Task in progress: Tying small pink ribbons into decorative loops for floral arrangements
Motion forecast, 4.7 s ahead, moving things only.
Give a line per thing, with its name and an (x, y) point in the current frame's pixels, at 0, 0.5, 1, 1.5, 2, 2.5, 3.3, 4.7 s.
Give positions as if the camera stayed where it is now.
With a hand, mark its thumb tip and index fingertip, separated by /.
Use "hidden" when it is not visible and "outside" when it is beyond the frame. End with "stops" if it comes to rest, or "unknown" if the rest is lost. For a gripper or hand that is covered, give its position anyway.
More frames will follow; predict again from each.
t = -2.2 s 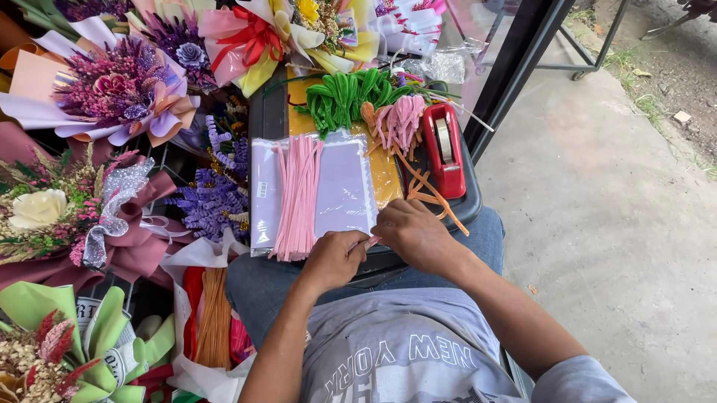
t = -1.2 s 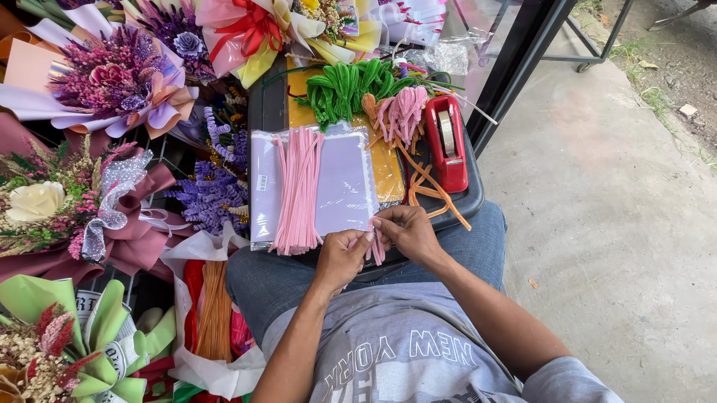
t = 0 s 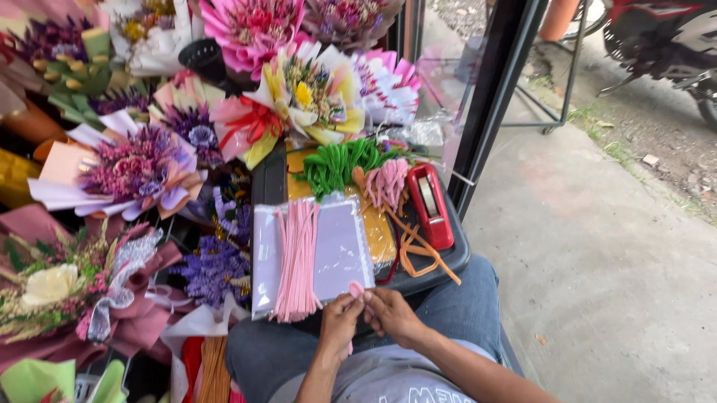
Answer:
bunch of folded pink pipe cleaners: (356, 293) (358, 295) (360, 303) (352, 301) (351, 309) (351, 315) hidden (343, 303)
left hand: (363, 299)/(370, 302) (360, 299)/(366, 305) (351, 289)/(357, 303) (341, 291)/(360, 284) (339, 291)/(350, 296) (343, 297)/(352, 302) (285, 275)/(283, 277) (354, 305)/(350, 292)
right hand: (366, 294)/(356, 301) (365, 305)/(367, 319) (366, 308)/(371, 325) (361, 306)/(365, 323) (359, 310)/(364, 327) (360, 320)/(367, 335) outside (358, 323)/(359, 311)

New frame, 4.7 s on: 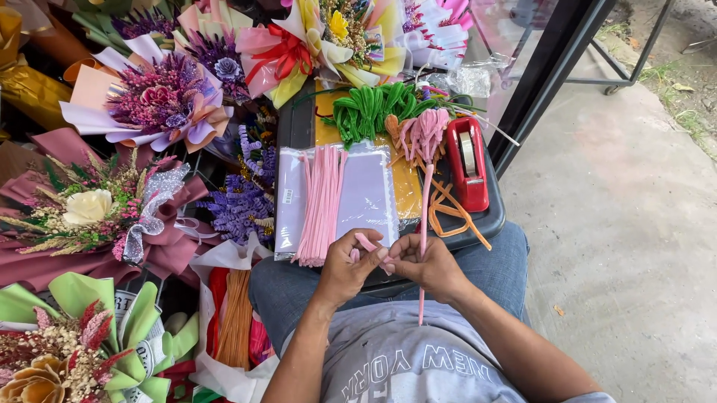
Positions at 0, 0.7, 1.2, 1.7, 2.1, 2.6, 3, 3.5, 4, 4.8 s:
bunch of folded pink pipe cleaners: (372, 249) (378, 249) (370, 250) (372, 229) (381, 223) (380, 226) (382, 235) (386, 244) (385, 242) (387, 254)
long pink pipe cleaner: (423, 241) (423, 241) (428, 237) (400, 231) (377, 225) (379, 220) (378, 221) (384, 228) (389, 229) (384, 237)
left hand: (384, 252)/(380, 239) (373, 239)/(378, 247) (369, 240)/(375, 241) (372, 225)/(375, 223) (380, 222)/(385, 213) (380, 226)/(380, 223) (379, 234)/(388, 231) (382, 240)/(384, 247) (381, 239)/(382, 249) (380, 249)/(387, 252)
right hand: (385, 270)/(387, 258) (397, 251)/(392, 250) (399, 245)/(397, 244) (380, 253)/(383, 250) (392, 231)/(392, 222) (389, 231)/(390, 225) (396, 238)/(392, 224) (396, 239)/(395, 236) (397, 245)/(394, 235) (389, 243)/(389, 238)

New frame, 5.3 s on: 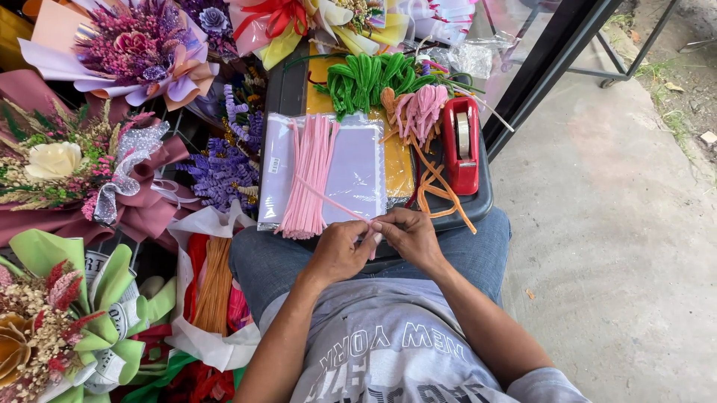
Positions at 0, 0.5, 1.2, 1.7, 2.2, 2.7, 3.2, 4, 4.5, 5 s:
bunch of folded pink pipe cleaners: (375, 238) (370, 243) (371, 247) (375, 256) (367, 254) (376, 239) (396, 231) (376, 234) (380, 239) (381, 242)
long pink pipe cleaner: (373, 224) (369, 227) (381, 225) (383, 228) (368, 242) (377, 223) (402, 208) (374, 217) (374, 222) (376, 224)
left hand: (374, 239)/(371, 249) (373, 238)/(370, 251) (382, 240)/(371, 262) (384, 246)/(381, 260) (351, 193)/(352, 167) (365, 215)/(369, 210) (341, 202)/(347, 205) (369, 221)/(376, 226) (371, 233)/(372, 240) (377, 234)/(378, 243)
right hand: (372, 224)/(372, 220) (376, 231)/(367, 224) (383, 229)/(380, 230) (386, 232)/(386, 232) (373, 248)/(373, 246) (385, 231)/(384, 229) (403, 210)/(403, 212) (377, 223)/(376, 223) (377, 225)/(376, 211) (379, 226)/(377, 221)

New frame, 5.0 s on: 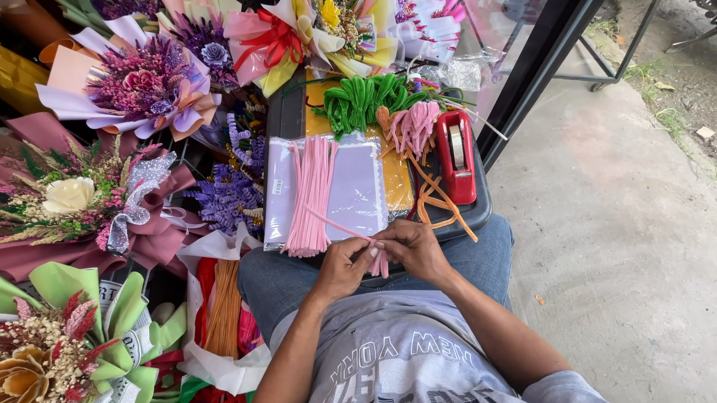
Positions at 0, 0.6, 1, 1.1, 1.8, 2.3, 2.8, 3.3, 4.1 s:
bunch of folded pink pipe cleaners: (380, 259) (379, 263) (381, 267) (379, 267) (346, 259) (379, 268) (377, 269) (375, 272) (363, 264)
long pink pipe cleaner: (374, 242) (375, 248) (378, 253) (376, 251) (348, 244) (386, 262) (387, 263) (386, 266) (378, 260)
left hand: (376, 251)/(377, 260) (372, 254)/(375, 265) (375, 258)/(372, 268) (376, 258)/(374, 270) (350, 243)/(355, 258) (383, 265)/(384, 278) (385, 274)/(380, 288) (385, 275)/(380, 291) (374, 270)/(371, 284)
right hand: (377, 243)/(375, 238) (381, 251)/(378, 246) (381, 253)/(380, 251) (381, 254)/(378, 251) (413, 251)/(409, 251) (400, 204)/(404, 203) (387, 211)/(378, 208) (387, 215)/(379, 216) (372, 243)/(374, 238)

